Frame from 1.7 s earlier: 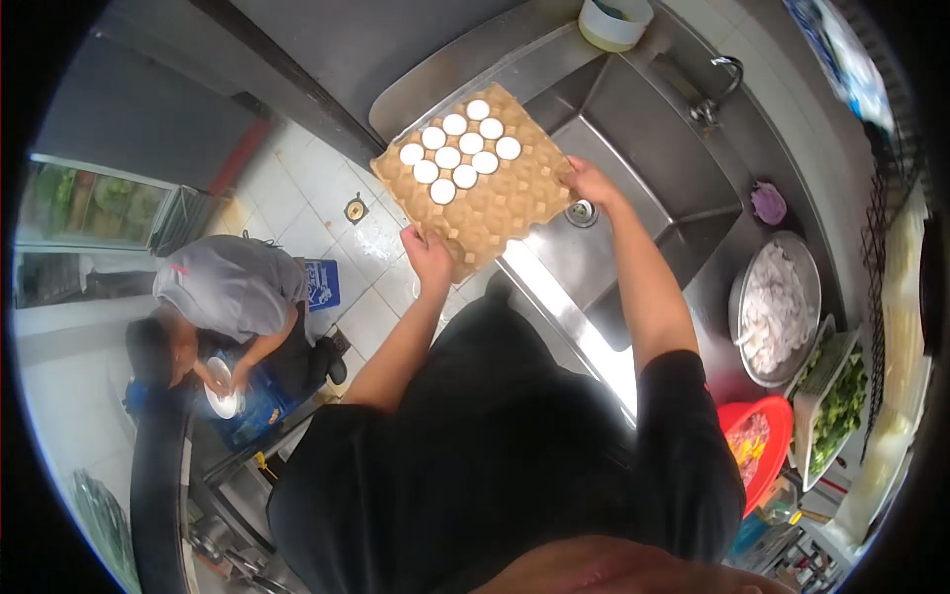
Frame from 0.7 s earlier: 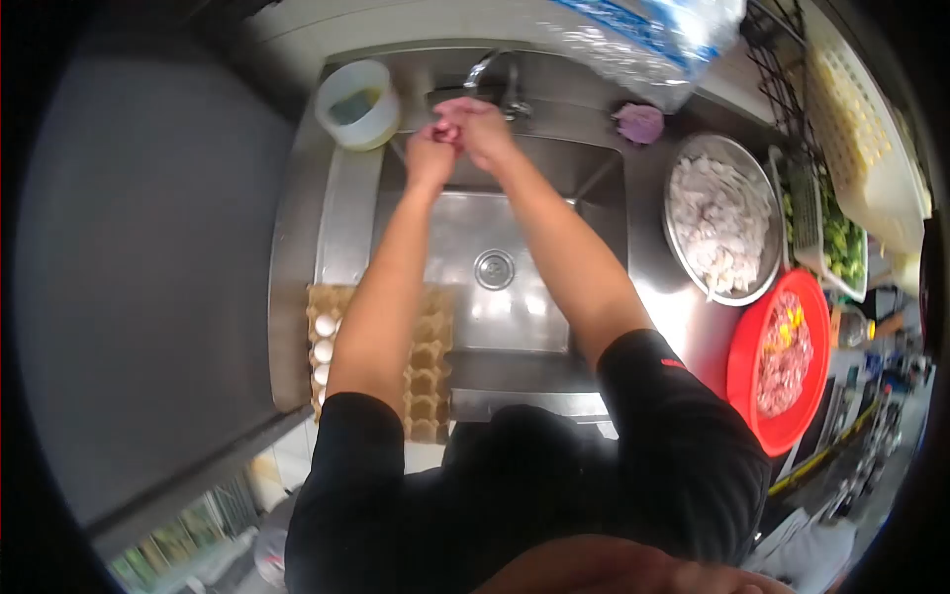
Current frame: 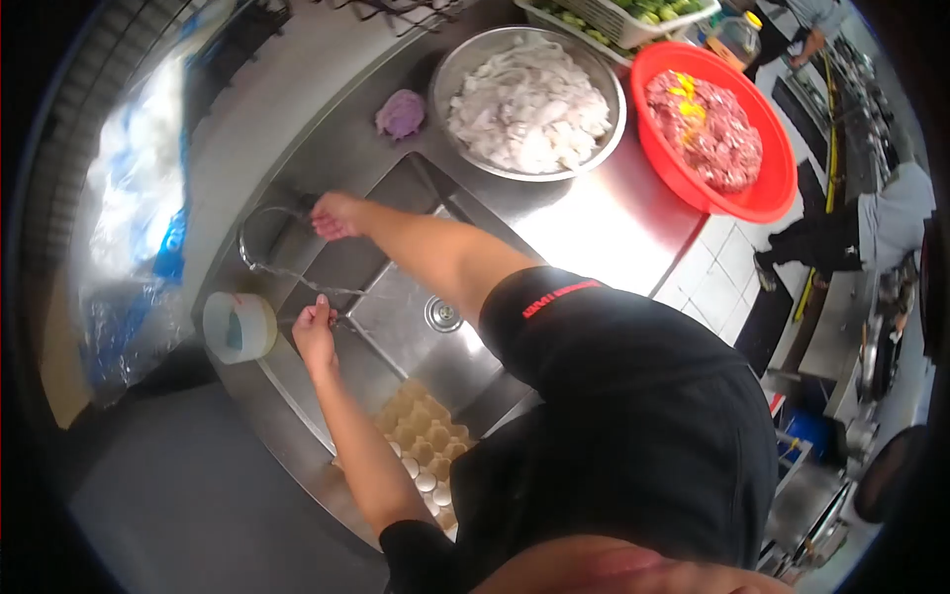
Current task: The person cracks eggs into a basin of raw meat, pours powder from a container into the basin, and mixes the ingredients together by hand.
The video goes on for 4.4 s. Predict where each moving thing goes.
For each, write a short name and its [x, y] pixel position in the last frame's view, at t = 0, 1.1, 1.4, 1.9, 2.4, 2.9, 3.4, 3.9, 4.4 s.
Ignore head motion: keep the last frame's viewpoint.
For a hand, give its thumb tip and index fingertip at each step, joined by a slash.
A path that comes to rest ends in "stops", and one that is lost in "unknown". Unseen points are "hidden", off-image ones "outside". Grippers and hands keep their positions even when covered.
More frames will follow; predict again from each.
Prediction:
left hand: [325, 302]/[329, 308] [660, 202]/[659, 203] unknown
right hand: [310, 210]/[309, 219] [775, 184]/[760, 158] [826, 114]/[815, 90] [743, 68]/[742, 52] [742, 46]/[739, 36] outside unknown

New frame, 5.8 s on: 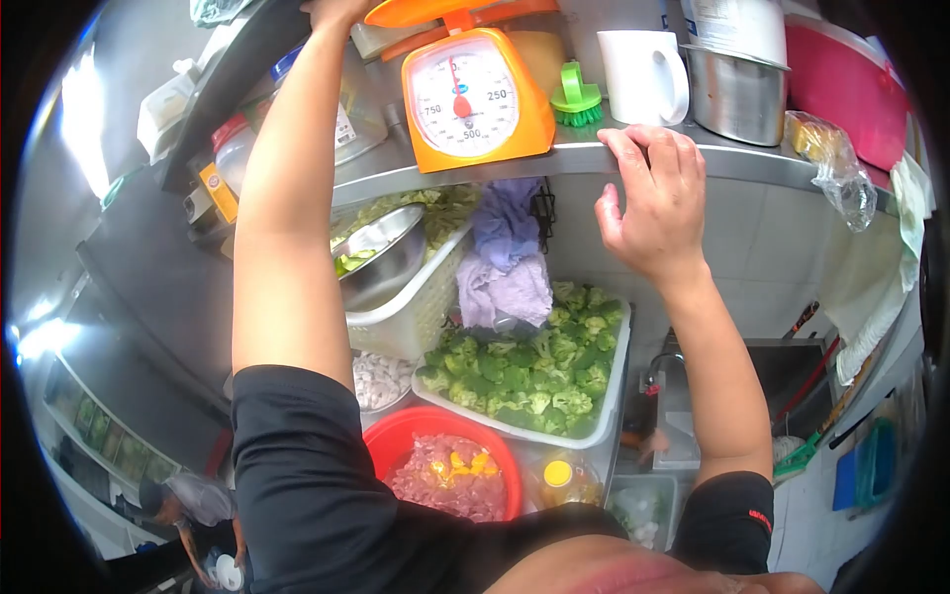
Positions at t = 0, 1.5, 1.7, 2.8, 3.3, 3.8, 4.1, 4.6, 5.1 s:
labeled plastic flour container: [380, 36] [354, 45] [338, 48] outside outside outside [442, 580] [444, 561] [413, 533]
orange container lid: hidden hidden [289, 9] outside outside outside [286, 545] [287, 543] [283, 578]
left hand: outside outside/[279, 9] [267, 38]/[259, 38] outside unknown

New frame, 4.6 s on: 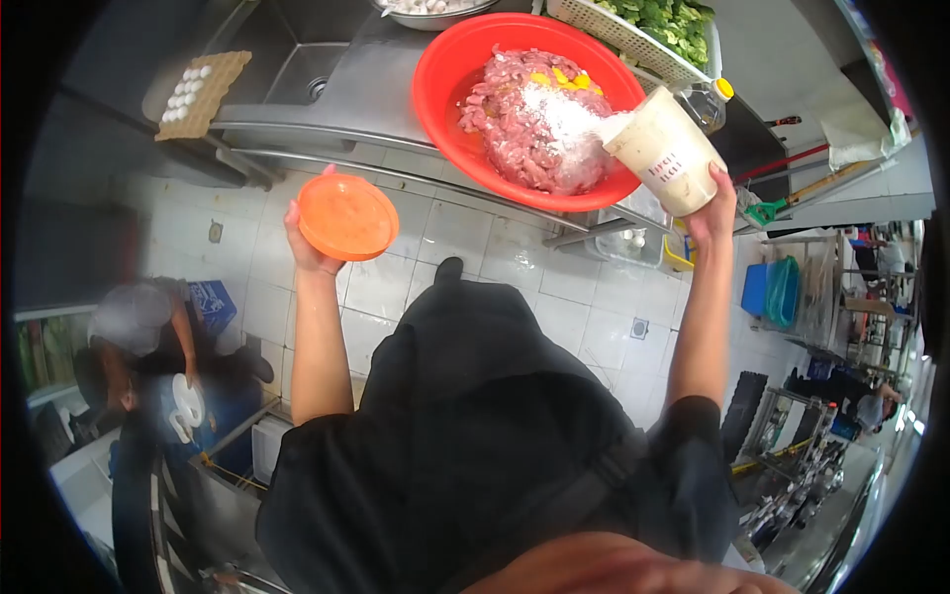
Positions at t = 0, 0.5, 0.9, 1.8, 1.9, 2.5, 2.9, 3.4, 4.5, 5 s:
labeled plastic flour container: [665, 151] [657, 104] [656, 135] [683, 96] [686, 105] [586, 301] [552, 406] [572, 495] [588, 505] [573, 373]
orange container lid: [347, 217] [327, 316] [262, 285] [244, 269] [249, 269] [397, 254] [564, 367] [576, 465] [589, 480] [591, 331]
left hand: [290, 201]/[338, 168] [272, 309]/[309, 273] [216, 275]/[252, 248] [208, 249]/[238, 233] [213, 246]/[243, 234] [374, 252]/[454, 182] [586, 399]/[626, 348] [581, 498]/[634, 457] [574, 520]/[639, 459] [548, 361]/[564, 330]
right hand: [718, 164]/[696, 147] [700, 110]/[696, 107] [700, 144]/[700, 141] [725, 89]/[780, 117] [731, 110]/[774, 135] [594, 393]/[611, 312] [554, 443]/[590, 409] [578, 520]/[608, 494] [596, 527]/[628, 492] [589, 407]/[597, 367]

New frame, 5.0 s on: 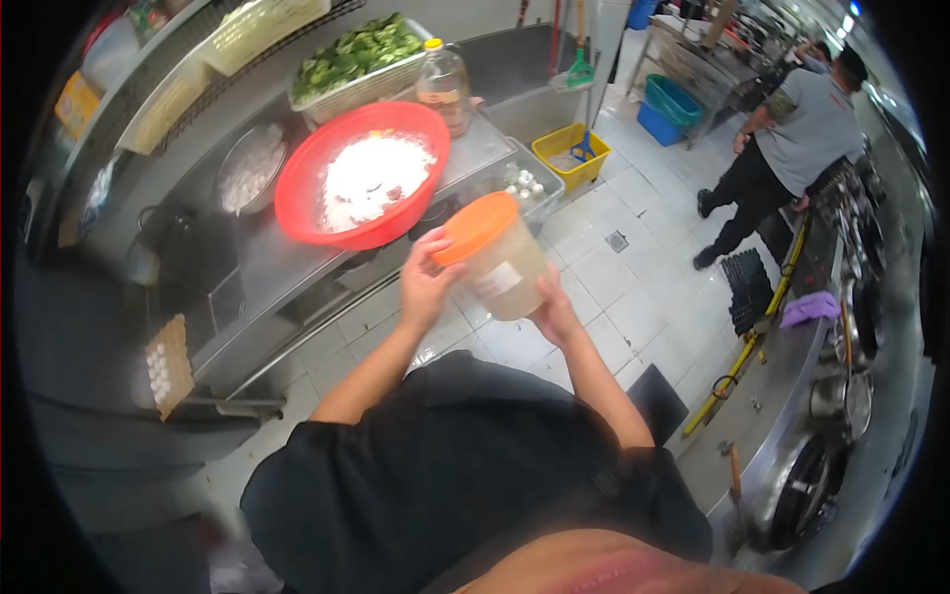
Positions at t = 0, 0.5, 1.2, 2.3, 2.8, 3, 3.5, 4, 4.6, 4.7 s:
labeled plastic flour container: [502, 264] [194, 320] [183, 26] outside hidden hidden hidden hidden hidden hidden
orange container lid: [475, 229] [153, 331] [162, 4] hidden hidden hidden hidden hidden hidden hidden
left hand: [464, 268]/[451, 242] [181, 370]/[162, 365] [144, 45]/[130, 34] unknown
right hand: [543, 274]/[531, 254] [322, 267]/[298, 258] [427, 72]/[424, 76] [523, 91]/[522, 85] unknown

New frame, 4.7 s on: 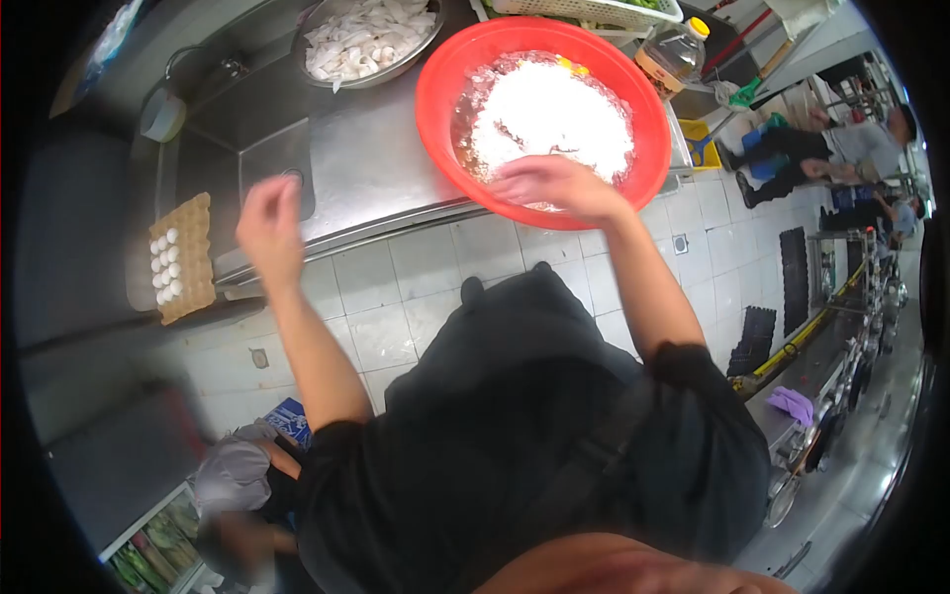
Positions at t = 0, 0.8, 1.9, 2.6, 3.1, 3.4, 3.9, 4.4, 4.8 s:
left hand: [289, 185]/[289, 183] [564, 115]/[548, 66] [534, 104]/[505, 116] [509, 85]/[514, 103] [533, 104]/[541, 107] [514, 74]/[491, 79] [509, 68]/[526, 83] [522, 101]/[496, 64] [505, 54]/[510, 64]
right hand: [528, 195]/[503, 178] [581, 106]/[569, 70] [588, 103]/[593, 103] [593, 108]/[577, 118] [559, 105]/[547, 110] [583, 73]/[598, 83] [562, 76]/[542, 85] [563, 106]/[560, 88] [550, 51]/[532, 72]

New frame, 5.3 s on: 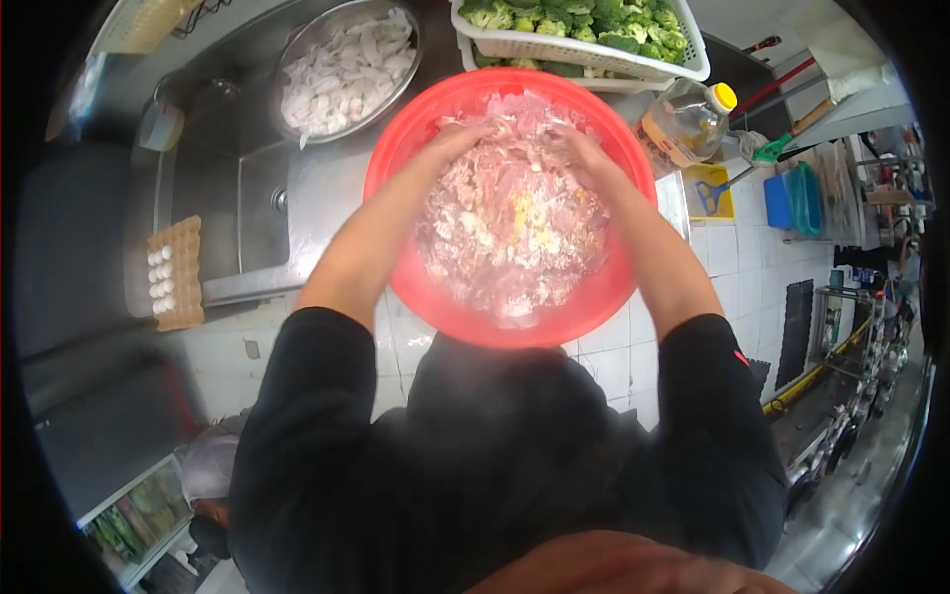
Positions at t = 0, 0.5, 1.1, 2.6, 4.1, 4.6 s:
raw meat mixture with egg yolks: [512, 208] [518, 206] [509, 202] [512, 205] [508, 198] [531, 214]
left hand: [498, 126]/[499, 129] [506, 210]/[504, 180] [479, 196]/[483, 166] [506, 148]/[507, 120] [482, 141]/[481, 124] [490, 214]/[511, 189]
right hand: [560, 126]/[551, 133] [557, 194]/[533, 167] [562, 173]/[566, 176] [554, 158]/[580, 151] [558, 137]/[547, 138] [537, 213]/[540, 204]

